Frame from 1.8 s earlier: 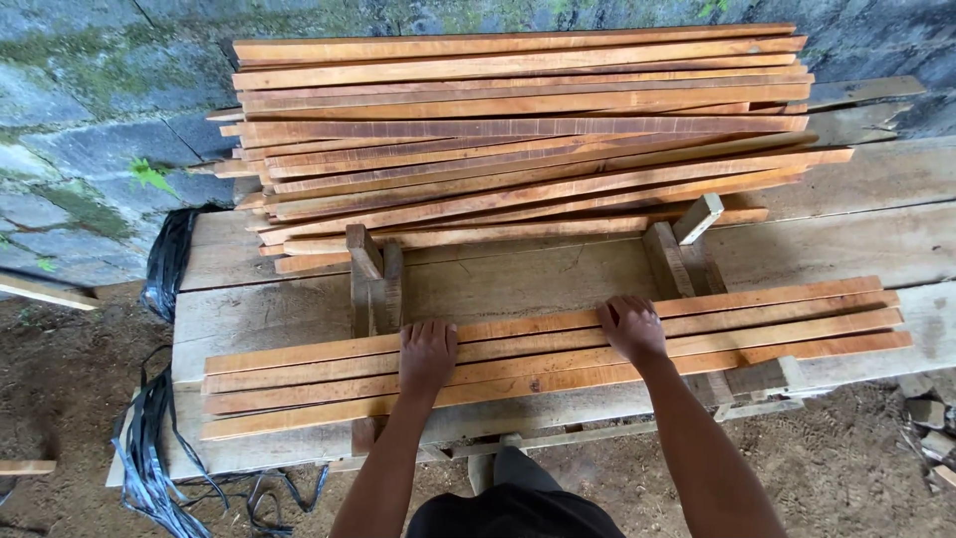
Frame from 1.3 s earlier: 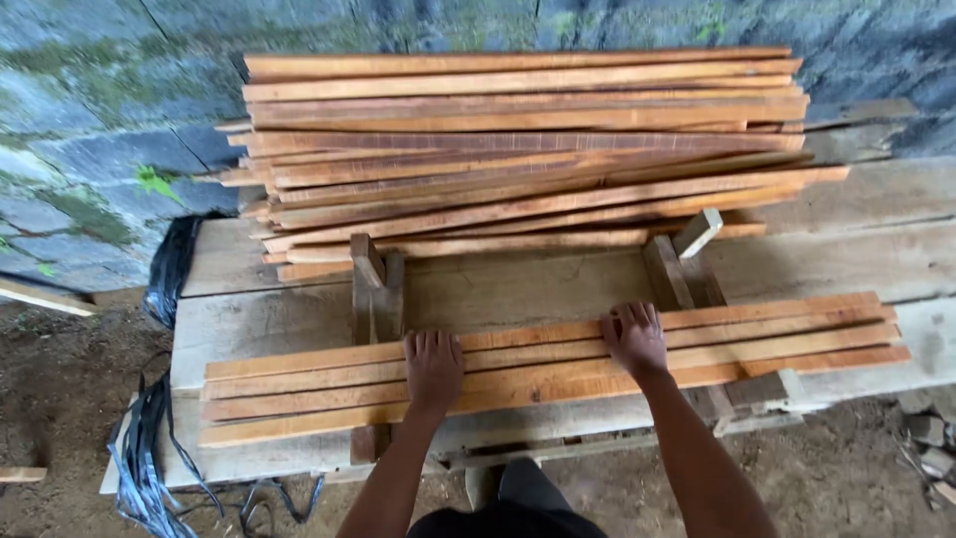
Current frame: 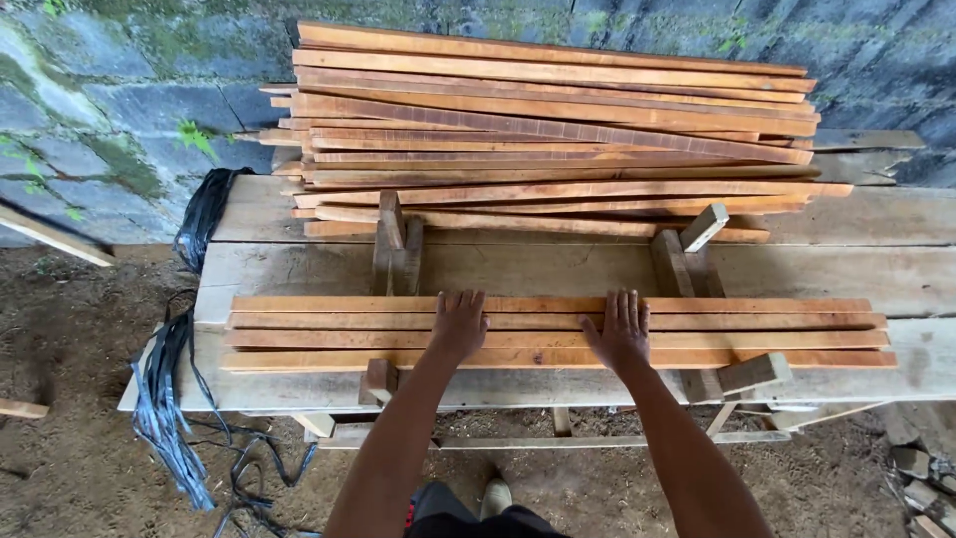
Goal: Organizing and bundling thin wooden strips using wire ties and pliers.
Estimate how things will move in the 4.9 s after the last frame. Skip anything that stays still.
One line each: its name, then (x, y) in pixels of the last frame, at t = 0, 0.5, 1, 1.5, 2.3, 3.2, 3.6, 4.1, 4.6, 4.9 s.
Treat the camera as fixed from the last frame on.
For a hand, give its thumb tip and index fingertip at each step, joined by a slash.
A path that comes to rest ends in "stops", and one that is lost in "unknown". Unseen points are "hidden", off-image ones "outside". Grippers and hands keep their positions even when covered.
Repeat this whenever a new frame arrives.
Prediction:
bundle of thin wooden strips: (559, 333) (566, 330) (530, 331) stops
black plastic tie strip: hidden hidden hidden (169, 324) (134, 229) (218, 266) (220, 335) (304, 370) (325, 260) (320, 326)
left hand: (484, 318)/(481, 292) (376, 317)/(385, 291) (217, 330)/(225, 335) (197, 355)/(206, 347) (176, 268)/(188, 266) (179, 393)/(192, 384) (222, 409)/(231, 397) (258, 407)/(291, 402) (288, 358)/(302, 346) (306, 316)/(317, 305)
right hand: (580, 320)/(612, 291) (411, 327)/(432, 289) (372, 320)/(389, 287) (371, 321)/(386, 288) (318, 266)/(329, 286) (230, 177)/(216, 185) (213, 261)/(215, 251) (335, 251)/(338, 248) (332, 259)/(320, 264) (349, 255)/(343, 258)

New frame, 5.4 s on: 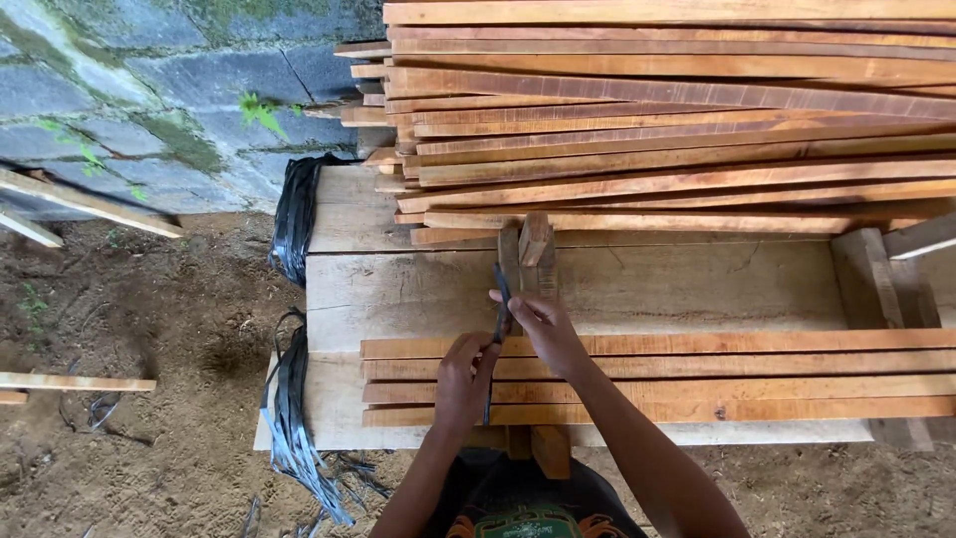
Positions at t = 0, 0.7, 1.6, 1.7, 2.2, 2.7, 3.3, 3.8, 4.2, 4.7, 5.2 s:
black plastic tie strip: (496, 344) (504, 340) (497, 353) (485, 356) (485, 359) stops
left hand: (494, 342)/(498, 336) (506, 337)/(509, 341) (483, 328)/(510, 352) (481, 326)/(507, 341) (472, 325)/(490, 327) (470, 327)/(484, 319) (467, 364)/(469, 363) (464, 357)/(470, 376) (481, 325)/(493, 325) (493, 380)/(501, 381) (486, 365)/(486, 381)
right hand: (513, 302)/(496, 309) (516, 304)/(505, 306) (514, 330)/(501, 324) (509, 337)/(490, 330) (517, 328)/(507, 316) (502, 299)/(497, 297) (492, 306)/(494, 293) (504, 310)/(528, 341) (498, 260)/(497, 282) (461, 296)/(475, 322) (465, 298)/(471, 304)

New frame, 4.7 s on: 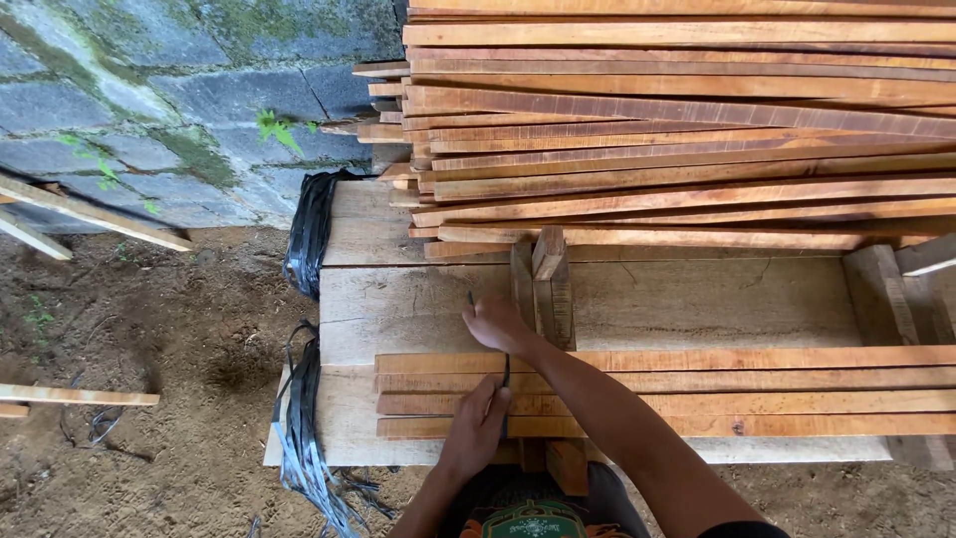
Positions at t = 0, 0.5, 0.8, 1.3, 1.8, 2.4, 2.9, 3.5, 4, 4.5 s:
left hand: (504, 392)/(513, 394) (498, 378)/(498, 394) (493, 405)/(486, 371) (502, 355)/(513, 384) (489, 346)/(493, 376) (487, 340)/(494, 372) (497, 353)/(496, 380) (484, 355)/(490, 384) (499, 347)/(495, 382) (499, 317)/(496, 337)
right hand: (469, 310)/(484, 336) (473, 312)/(479, 319) (479, 289)/(471, 309) (493, 289)/(511, 298) (463, 309)/(478, 325) (472, 307)/(483, 319) (470, 309)/(483, 328) (472, 308)/(482, 325) (475, 299)/(486, 311) (520, 353)/(522, 367)

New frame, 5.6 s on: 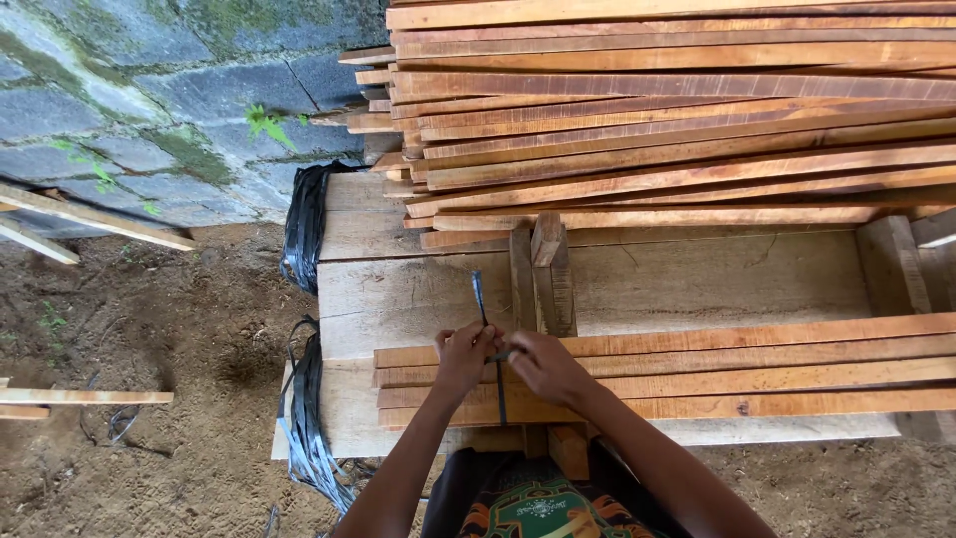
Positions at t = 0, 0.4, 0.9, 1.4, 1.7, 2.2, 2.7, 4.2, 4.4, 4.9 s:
left hand: (491, 327)/(498, 344) (499, 346)/(493, 338) (503, 341)/(494, 342) (502, 339)/(493, 341) (496, 356)/(497, 339) (493, 356)/(490, 343) (492, 348)/(480, 350) (495, 356)/(489, 366) (493, 353)/(490, 372) (497, 366)/(496, 364)
right hand: (512, 359)/(504, 355) (522, 312)/(512, 328) (496, 308)/(491, 297) (506, 347)/(500, 338) (506, 346)/(503, 344) (502, 348)/(494, 341) (496, 346)/(494, 343) (481, 321)/(488, 315) (480, 310)/(479, 310) (485, 302)/(489, 305)

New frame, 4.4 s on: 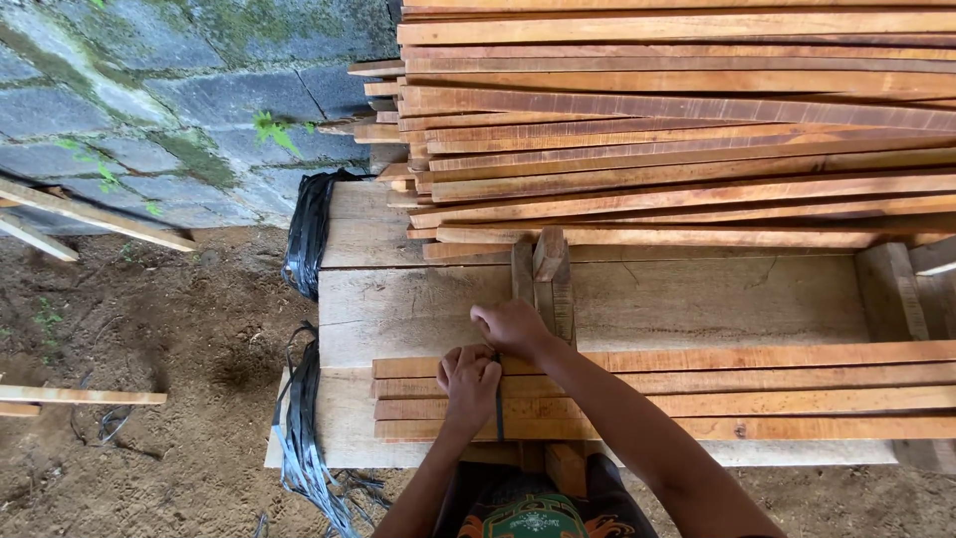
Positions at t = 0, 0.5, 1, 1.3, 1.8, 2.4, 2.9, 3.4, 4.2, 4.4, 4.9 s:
bundle of thin wooden strips: (711, 393) (711, 393) (711, 391) (700, 381) (715, 367) stops
black plastic tie strip: hidden hidden hidden hidden hidden hidden (306, 377) (360, 429) (761, 423) (797, 412) outside
left hand: (496, 363)/(492, 382) (500, 376)/(499, 373) (391, 375)/(374, 382) (386, 369)/(388, 375) (282, 416)/(298, 411) (307, 397)/(293, 401) (298, 369)/(305, 374) (330, 373)/(334, 352) (747, 413)/(740, 412) (729, 381)/(726, 391) (765, 309)/(741, 297)
right hand: (484, 319)/(482, 319) (489, 311)/(493, 314) (446, 342)/(456, 348) (411, 458)/(414, 352) (421, 453)/(416, 363) (415, 465)/(415, 366) (399, 455)/(411, 366) (347, 434)/(353, 471) (779, 469)/(767, 429) (827, 437)/(819, 448) outside

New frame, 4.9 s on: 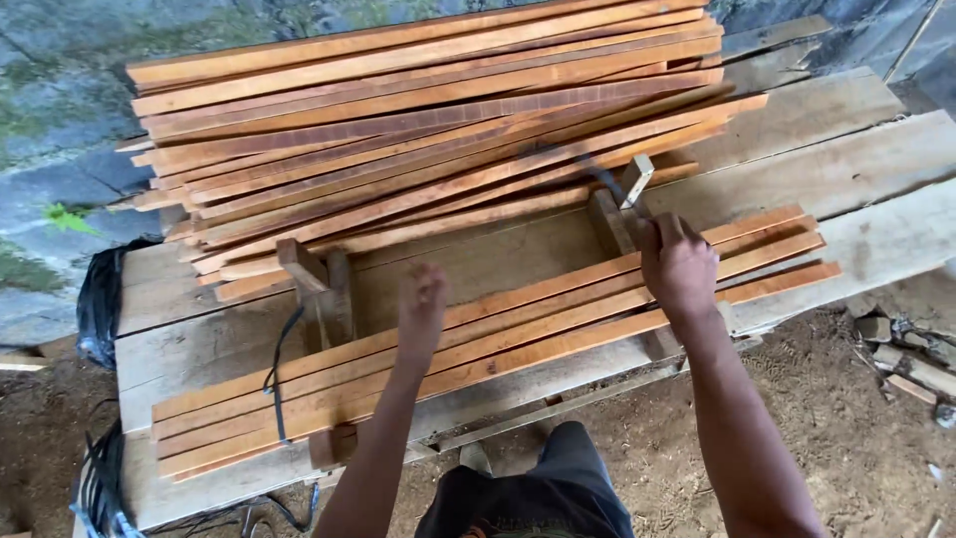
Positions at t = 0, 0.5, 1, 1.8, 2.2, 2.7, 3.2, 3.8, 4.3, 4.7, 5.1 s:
bundle of thin wooden strips: (500, 341) (506, 338) (517, 335) (527, 332) (524, 330) (537, 324) stops
black plastic tie strip: (645, 218) (588, 243) (595, 256) (618, 184) (698, 53) (614, 259) (603, 263) (649, 335) (669, 331) (650, 299) (641, 282)
left hand: (445, 271)/(438, 267) (586, 350)/(566, 288) (584, 353)/(565, 291) (586, 355)/(568, 295) (581, 352)/(567, 291) (601, 381)/(602, 355) (596, 359)/(596, 339) (652, 357)/(659, 353) (653, 347)/(654, 329) (642, 296)/(642, 295) (633, 259)/(631, 262)
right hand: (640, 224)/(653, 233) (571, 240)/(582, 248) (579, 254)/(585, 266) (610, 187)/(600, 209) (688, 60)/(679, 67) (606, 265)/(615, 270) (597, 260)/(597, 265) (641, 262)/(640, 266) (675, 251)/(653, 249) (639, 232)/(639, 240) (619, 229)/(611, 229)

